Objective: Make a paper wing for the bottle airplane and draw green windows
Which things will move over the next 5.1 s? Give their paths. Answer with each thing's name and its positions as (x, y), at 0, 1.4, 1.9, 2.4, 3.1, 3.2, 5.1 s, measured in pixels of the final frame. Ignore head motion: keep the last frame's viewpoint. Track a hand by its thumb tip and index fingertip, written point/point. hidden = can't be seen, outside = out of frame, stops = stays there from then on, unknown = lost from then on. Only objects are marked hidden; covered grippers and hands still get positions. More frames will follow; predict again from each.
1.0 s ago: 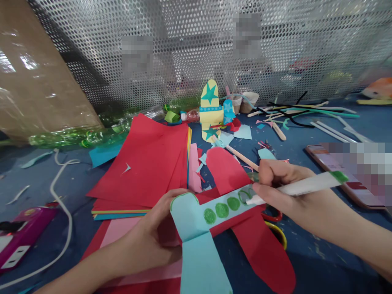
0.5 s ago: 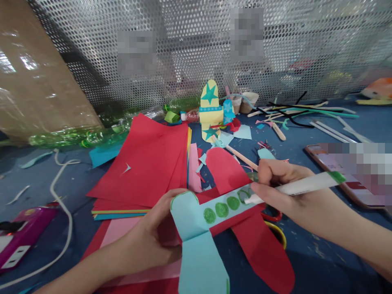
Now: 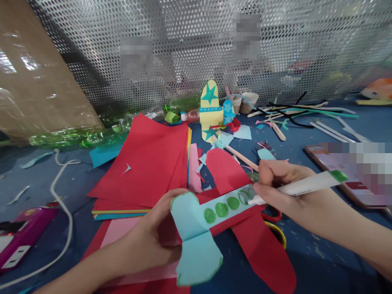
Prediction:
white marker with green end: (298, 187) (303, 185) (306, 184) (307, 183) (307, 184) (307, 184) (296, 186)
right hand: (256, 186)/(278, 195) (257, 186)/(281, 194) (260, 182)/(285, 190) (260, 183)/(285, 191) (259, 182)/(286, 190) (259, 182)/(284, 190) (251, 179)/(271, 192)

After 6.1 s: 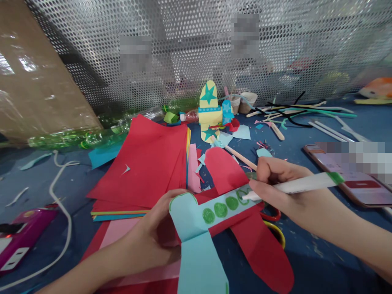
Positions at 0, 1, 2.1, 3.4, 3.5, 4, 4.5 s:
white marker with green end: (294, 186) (297, 186) (297, 186) (301, 185) (303, 183) (308, 184) (299, 193)
left hand: (190, 256)/(192, 198) (191, 253)/(193, 198) (190, 254)/(192, 197) (196, 248)/(192, 196) (196, 250)/(194, 198) (171, 212)/(189, 185) (231, 199)/(224, 181)
right hand: (250, 183)/(272, 194) (253, 185)/(277, 194) (255, 183)/(275, 195) (260, 185)/(288, 195) (260, 185)/(287, 194) (255, 169)/(278, 191) (250, 185)/(273, 195)

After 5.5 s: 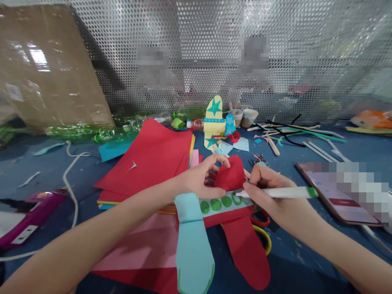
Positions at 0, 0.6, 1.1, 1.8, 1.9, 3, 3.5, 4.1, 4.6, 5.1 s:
left hand: (225, 195)/(227, 171) (226, 196)/(228, 170) (225, 175)/(216, 155) (201, 188)/(201, 188) (201, 188)/(200, 188) (201, 193)/(202, 190) stops

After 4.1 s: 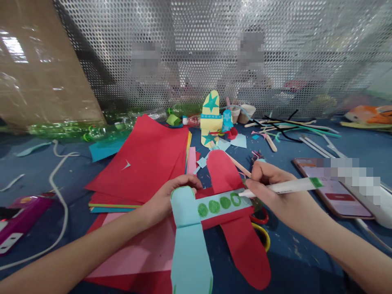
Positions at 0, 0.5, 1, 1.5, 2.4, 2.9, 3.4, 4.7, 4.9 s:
left hand: (199, 193)/(200, 190) (200, 193)/(200, 190) (200, 191)/(200, 190) (202, 192)/(200, 190) (201, 192)/(200, 190) (201, 192)/(200, 190) (201, 191)/(200, 189) (205, 205)/(225, 195) (204, 204)/(224, 194)

